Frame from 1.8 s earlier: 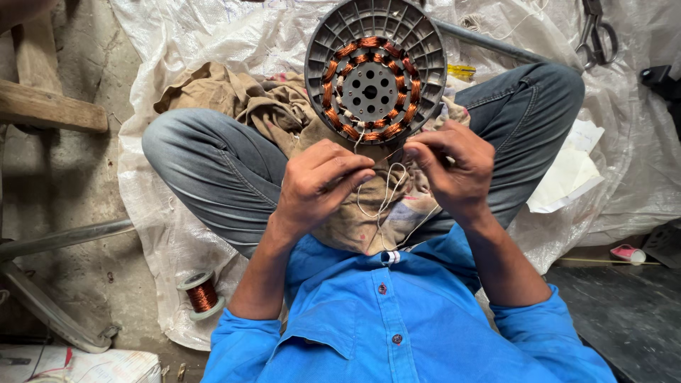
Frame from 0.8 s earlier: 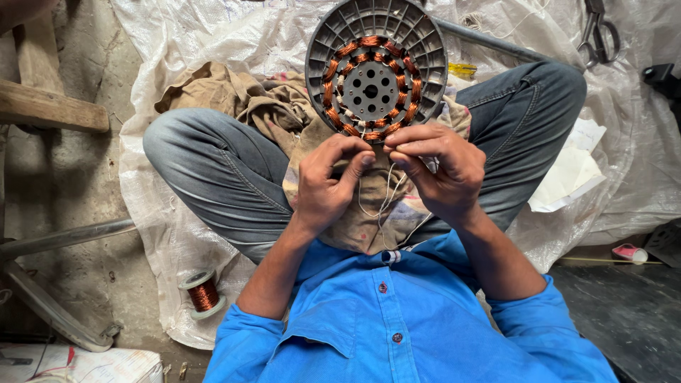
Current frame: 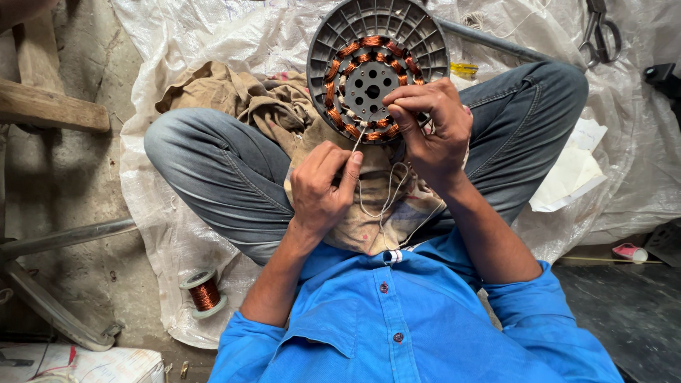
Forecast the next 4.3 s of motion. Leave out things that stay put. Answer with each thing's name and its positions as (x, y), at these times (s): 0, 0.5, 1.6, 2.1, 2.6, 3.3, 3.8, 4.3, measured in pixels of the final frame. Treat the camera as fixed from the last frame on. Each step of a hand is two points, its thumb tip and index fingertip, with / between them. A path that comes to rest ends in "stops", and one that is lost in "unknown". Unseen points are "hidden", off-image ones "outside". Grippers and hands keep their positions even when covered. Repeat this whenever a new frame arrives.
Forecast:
white binding string: (375, 197) (376, 195) (340, 179) (338, 183) (470, 131) (470, 112) (502, 122) (491, 126)
left hand: (358, 154)/(352, 162) (349, 145)/(335, 129) (394, 180)/(389, 167) (401, 245)/(404, 245) (369, 198)/(386, 199) (367, 142)/(372, 122) (375, 97)/(373, 83) (362, 138)/(369, 120)
right hand: (387, 109)/(399, 109) (380, 95)/(388, 95) (358, 254)/(343, 242) (408, 193)/(399, 182) (606, 67)/(643, 40) (533, 110)/(549, 101) (373, 134)/(375, 123) (380, 134)/(384, 127)

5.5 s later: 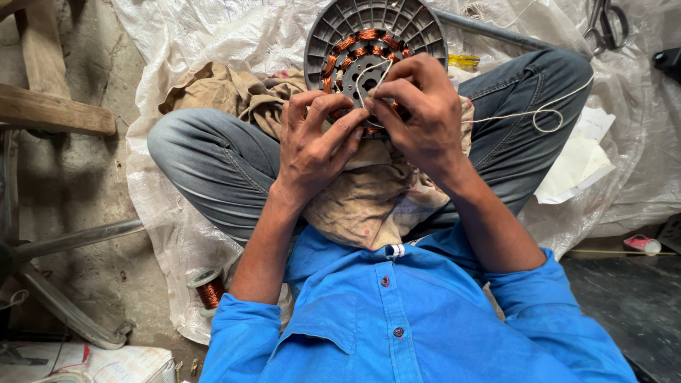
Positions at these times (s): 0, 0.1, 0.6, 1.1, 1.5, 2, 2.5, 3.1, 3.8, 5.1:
white binding string: (484, 119) (494, 119) (501, 97) (509, 125) (515, 122) (485, 149) (474, 148) (466, 160) (388, 124) (365, 211)
left hand: (359, 130)/(364, 112) (359, 131)/(364, 111) (359, 129)/(362, 113) (374, 146)/(364, 112) (362, 143)/(364, 115) (364, 146)/(363, 116) (367, 145)/(366, 115) (377, 191)/(373, 182) (333, 186)/(321, 164) (382, 169)/(375, 152)
right hand: (371, 99)/(379, 92) (394, 98)/(407, 85) (616, 76)/(605, 90) (418, 140)/(419, 136) (421, 137)/(431, 123) (402, 180)/(395, 172) (362, 207)/(352, 187) (654, 100)/(638, 99) (459, 240)/(462, 146) (395, 154)/(398, 147)

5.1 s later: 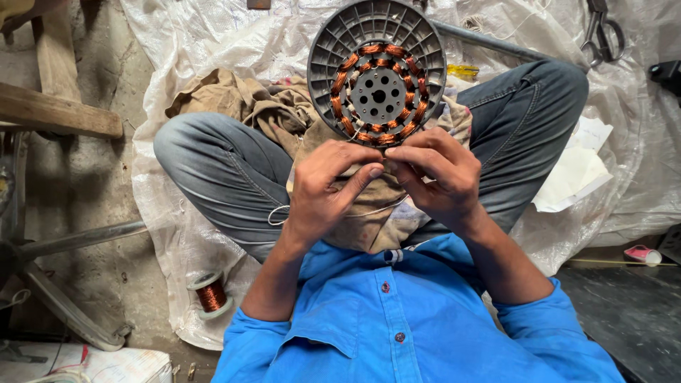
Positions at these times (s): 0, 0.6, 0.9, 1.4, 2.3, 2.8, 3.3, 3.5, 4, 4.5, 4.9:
white binding string: (362, 214) (363, 215) (363, 213) (362, 214) (363, 213) (355, 177) (350, 177) (349, 150) (413, 134) (451, 114) (495, 118)
thin copper wire needle: (384, 159) (379, 151) (370, 140) (385, 120) (369, 112) hidden hidden hidden hidden hidden hidden
left hand: (378, 172)/(372, 156) (360, 148)/(353, 143) (356, 140)/(347, 138) (350, 146)/(336, 135) (356, 143)/(354, 126) (374, 163)/(370, 156) (374, 228)/(376, 228) (353, 197)/(369, 195) (370, 195)/(375, 178) (364, 176)/(366, 160) (392, 147)/(395, 129)
right hand: (391, 159)/(393, 151) (392, 162)/(405, 154) (392, 142)/(403, 138) (401, 114)/(411, 117) (381, 98)/(387, 90) (357, 223)/(346, 210) (376, 191)/(369, 179) (520, 152)/(467, 143) (436, 167)/(447, 141) (544, 107)/(559, 100) (380, 153)/(383, 142)

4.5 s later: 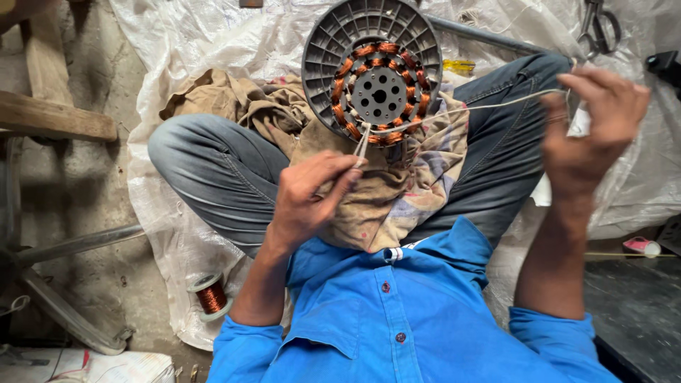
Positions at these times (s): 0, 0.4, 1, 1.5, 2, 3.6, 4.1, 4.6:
white binding string: (447, 112) (491, 115) (495, 114) (503, 115) (514, 103) (485, 151) (465, 170) (467, 166)
copper-wound fan stator: (380, 95) (380, 95) (379, 94) (378, 94) (380, 94) (368, 104) stops
left hand: (361, 176)/(363, 160) (388, 146)/(391, 129) (360, 137)/(362, 118) (359, 142)/(368, 120) (361, 138)/(366, 121) (378, 201)/(387, 181) (372, 204)/(369, 193) (365, 196)/(356, 186)
right hand: (540, 103)/(555, 96) (377, 152)/(379, 141) (378, 113)/(385, 111) (396, 111)/(416, 92) (632, 109)/(624, 90) (407, 201)/(407, 192) (632, 122)/(644, 116) unknown

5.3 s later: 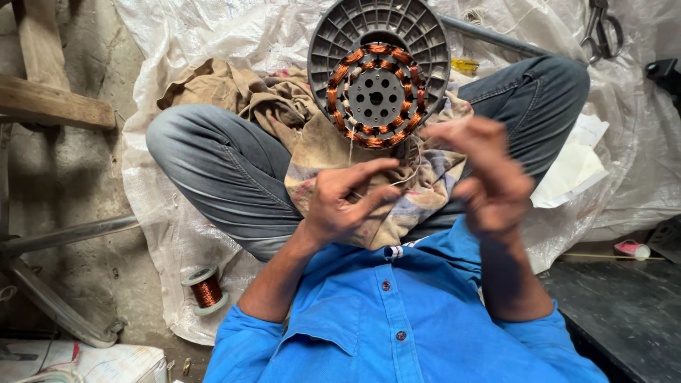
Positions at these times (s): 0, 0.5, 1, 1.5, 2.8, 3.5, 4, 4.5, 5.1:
white binding string: (410, 177) (410, 178) (408, 162) (424, 172) (396, 183) (396, 168) (375, 178) (374, 173) (358, 176)
thin copper wire needle: hidden hidden hidden hidden hidden hidden hidden (381, 175) (405, 116)
left hand: (390, 192)/(389, 169) (393, 188)/(395, 167) (388, 178)/(392, 168) (402, 195)/(398, 192) (402, 210)/(405, 199) (395, 212)/(396, 204) (379, 196)/(364, 164) (362, 173)/(359, 174) (328, 165)/(330, 164)
right hand: (447, 201)/(440, 134) (426, 210)/(437, 124) (382, 244)/(385, 162) (461, 141)/(472, 127) (433, 182)/(418, 150) (511, 134)/(502, 120) (405, 175)/(405, 163) (389, 184)/(396, 172) (411, 118)/(416, 117)

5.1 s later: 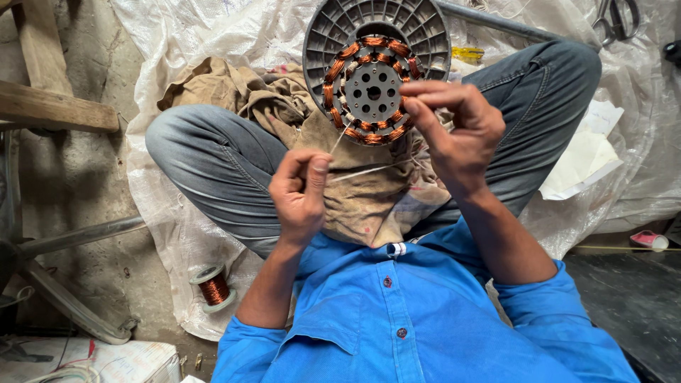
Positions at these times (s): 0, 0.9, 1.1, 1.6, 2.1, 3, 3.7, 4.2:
white binding string: (356, 173) (335, 168) (335, 170) (342, 145) (370, 161) (383, 157) (359, 170) (373, 130)
thin copper wire needle: (402, 112) (367, 105) (365, 108) (362, 113) hidden hidden hidden hidden
left hand: (325, 164)/(328, 162) (289, 151)/(288, 145) (289, 158)/(288, 151) (338, 137)/(327, 122) (349, 140)/(352, 129) (380, 220)/(386, 204) (374, 243)/(383, 207) (384, 208)/(389, 195)
right hand: (408, 113)/(413, 112) (384, 100)/(390, 101) (381, 105)/(387, 105) (370, 104)/(377, 99) (371, 108)/(377, 92) (398, 196)/(390, 193) (490, 169)/(462, 157) (472, 127)/(504, 80)

